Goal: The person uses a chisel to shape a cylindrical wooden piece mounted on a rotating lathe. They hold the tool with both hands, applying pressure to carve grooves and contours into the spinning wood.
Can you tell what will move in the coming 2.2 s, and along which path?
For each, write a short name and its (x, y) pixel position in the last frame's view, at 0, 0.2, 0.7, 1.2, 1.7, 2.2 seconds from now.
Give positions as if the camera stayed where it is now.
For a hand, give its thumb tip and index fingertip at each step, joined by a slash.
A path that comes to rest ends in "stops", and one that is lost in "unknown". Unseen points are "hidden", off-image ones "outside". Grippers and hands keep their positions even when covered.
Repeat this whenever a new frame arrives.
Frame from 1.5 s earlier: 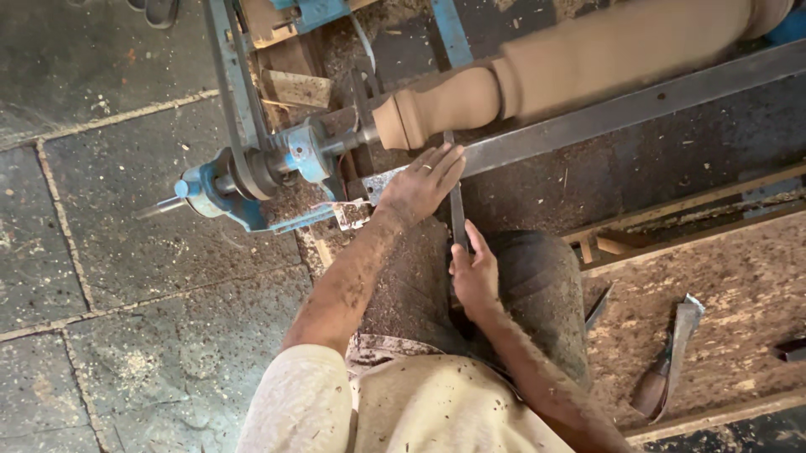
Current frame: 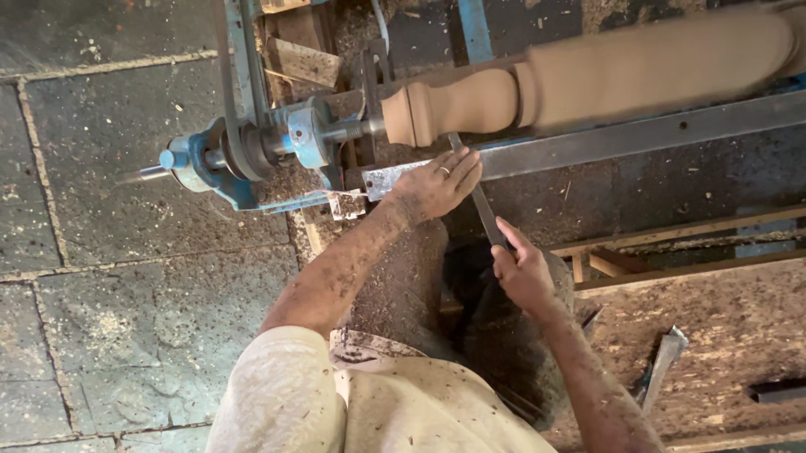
long flat metal chisel: (484, 208) (488, 205) (498, 196) (492, 198) (484, 206) (481, 207)
right hand: (493, 250)/(495, 220) (503, 247)/(503, 216) (523, 234)/(518, 201) (519, 245)/(518, 214) (503, 255)/(502, 221) (496, 251)/(497, 220)

